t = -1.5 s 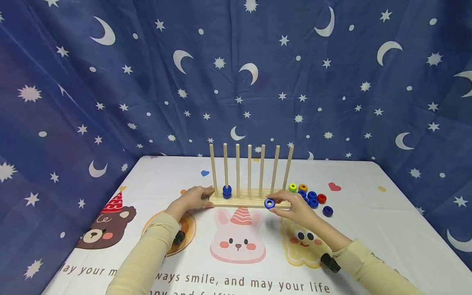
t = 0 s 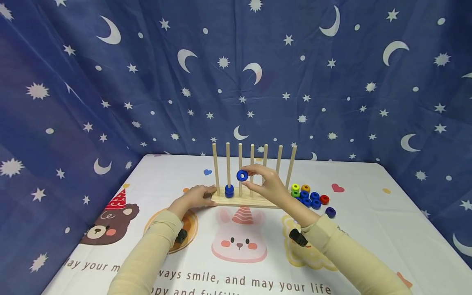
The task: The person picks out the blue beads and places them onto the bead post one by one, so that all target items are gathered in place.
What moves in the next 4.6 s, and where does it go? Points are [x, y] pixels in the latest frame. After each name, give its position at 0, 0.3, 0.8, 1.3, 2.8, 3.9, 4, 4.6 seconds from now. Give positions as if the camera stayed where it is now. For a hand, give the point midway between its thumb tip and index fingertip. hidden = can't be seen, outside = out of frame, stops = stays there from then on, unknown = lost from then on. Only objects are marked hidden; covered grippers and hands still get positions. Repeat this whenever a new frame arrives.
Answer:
blue ring bead: [243, 175] [236, 165] [233, 150] [232, 142] [230, 183] stops
right hand: [242, 176] [236, 165] [231, 150] [231, 143] [226, 140] [235, 146] [243, 147] [278, 154]

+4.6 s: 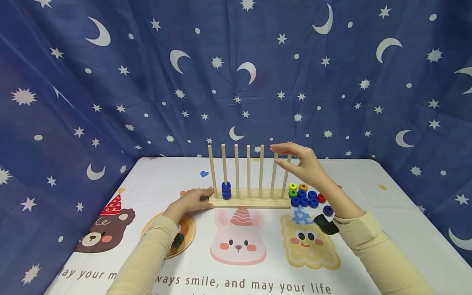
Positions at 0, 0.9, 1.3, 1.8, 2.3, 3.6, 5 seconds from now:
right hand: [273, 155] [307, 176] [313, 181] [317, 194] [316, 202] [313, 204] [308, 204]

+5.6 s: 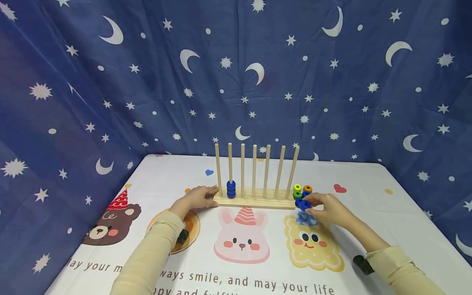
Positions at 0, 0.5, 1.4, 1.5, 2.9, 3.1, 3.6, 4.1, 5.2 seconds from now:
blue ring bead: [305, 205] [298, 202] [272, 195] [269, 194] [243, 166] [240, 161] [235, 147] [231, 142] [231, 180]
right hand: [304, 206] [296, 202] [270, 195] [267, 194] [242, 167] [241, 162] [235, 149] [232, 141] [229, 140]

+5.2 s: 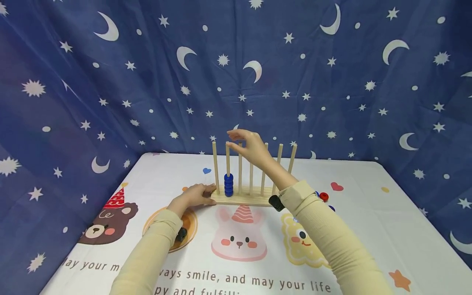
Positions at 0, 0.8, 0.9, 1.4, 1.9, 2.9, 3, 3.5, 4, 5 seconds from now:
right hand: [226, 139] [251, 139] [255, 139] [290, 144] [308, 157] [314, 187] [315, 190] [312, 194] stops

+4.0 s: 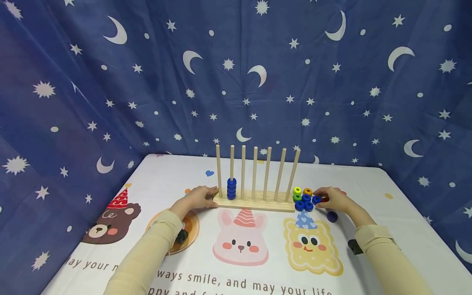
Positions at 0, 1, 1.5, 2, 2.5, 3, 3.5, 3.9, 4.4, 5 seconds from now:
blue ring bead: [317, 199] [317, 199] [315, 197] [308, 197] [305, 200] [294, 201] [284, 200] [276, 197] [271, 197] [265, 196]
right hand: [313, 202] [315, 201] [312, 198] [306, 198] [302, 200] [291, 201] [281, 200] [273, 197] [268, 198] [262, 197]

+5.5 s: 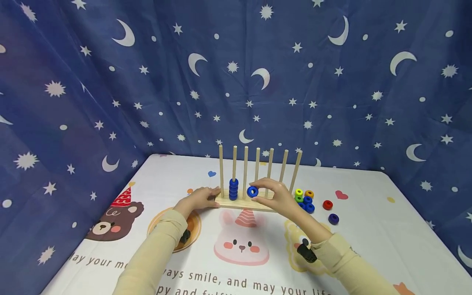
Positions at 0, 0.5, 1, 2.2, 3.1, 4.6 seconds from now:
blue ring bead: [253, 192] [244, 180] [240, 168] [239, 150] [236, 144] [234, 176]
right hand: [250, 191] [244, 182] [239, 169] [237, 150] [235, 143] [246, 148]

